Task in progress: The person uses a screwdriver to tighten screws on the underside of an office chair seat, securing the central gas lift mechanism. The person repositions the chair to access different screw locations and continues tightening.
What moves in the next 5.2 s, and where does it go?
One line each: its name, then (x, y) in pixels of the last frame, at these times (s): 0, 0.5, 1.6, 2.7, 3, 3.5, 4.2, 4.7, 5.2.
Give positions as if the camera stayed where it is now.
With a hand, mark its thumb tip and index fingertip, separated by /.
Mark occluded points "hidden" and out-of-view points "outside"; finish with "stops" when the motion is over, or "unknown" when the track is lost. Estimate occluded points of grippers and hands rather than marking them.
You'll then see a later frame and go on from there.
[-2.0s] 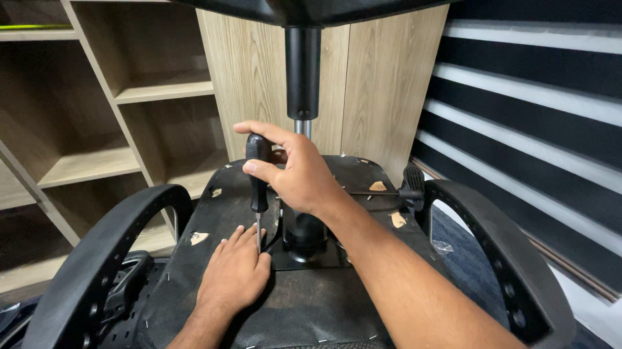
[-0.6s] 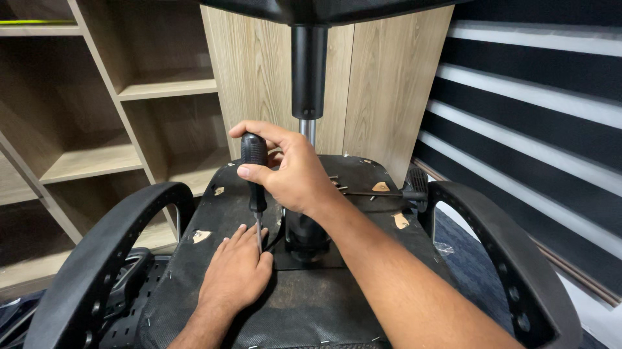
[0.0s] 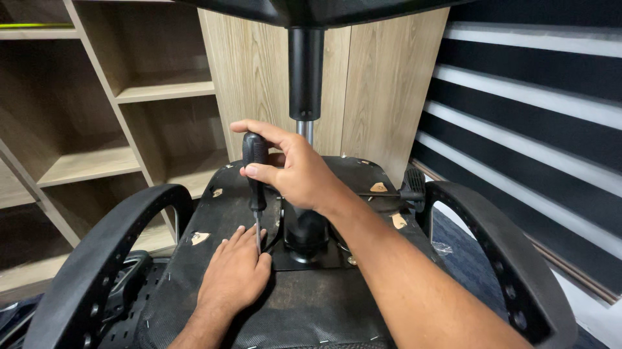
right hand: (244, 173)/(230, 130) (239, 178)/(231, 137) (235, 169)/(232, 133) (240, 171)/(238, 133) (240, 168)/(240, 123) (227, 180)/(218, 139) (241, 171)/(230, 130) (233, 167)/(241, 131) (241, 164)/(226, 137)

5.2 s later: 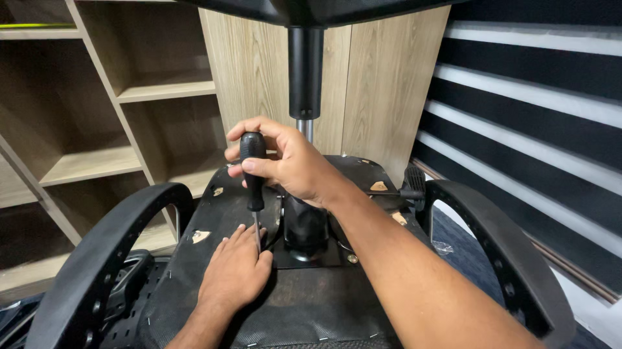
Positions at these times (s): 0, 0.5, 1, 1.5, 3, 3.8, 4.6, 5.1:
black-handled screwdriver: (255, 191) (258, 193) (248, 195) (253, 187) (245, 195) (255, 198) (258, 194) (254, 209)
right hand: (243, 164)/(228, 137) (239, 167)/(242, 135) (233, 173)/(221, 139) (235, 172)/(236, 139) (225, 131)/(219, 138) (240, 126)/(230, 136) (245, 132)/(238, 144) (239, 130)/(231, 148)

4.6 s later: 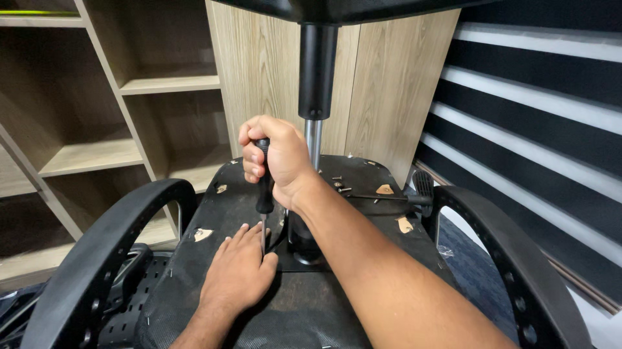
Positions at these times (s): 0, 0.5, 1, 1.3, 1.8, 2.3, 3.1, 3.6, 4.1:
black-handled screwdriver: (265, 194) (261, 209) (259, 194) (313, 183) (379, 208) (412, 215) (403, 224) (396, 225) (396, 223)
left hand: (270, 255)/(261, 226) (270, 254)/(263, 225) (268, 257)/(268, 230) (278, 259)/(275, 230) (282, 262)/(287, 231) (274, 266)/(284, 238) (385, 295)/(370, 251) (366, 279)/(365, 245) (362, 277)/(359, 235)
right hand: (254, 130)/(247, 141) (248, 128)/(240, 146) (240, 121)/(232, 136) (310, 101)/(302, 116) (380, 128)/(373, 139) (406, 133)/(398, 145) (407, 151)/(394, 155) (402, 157)/(391, 163) (408, 159)/(397, 167)

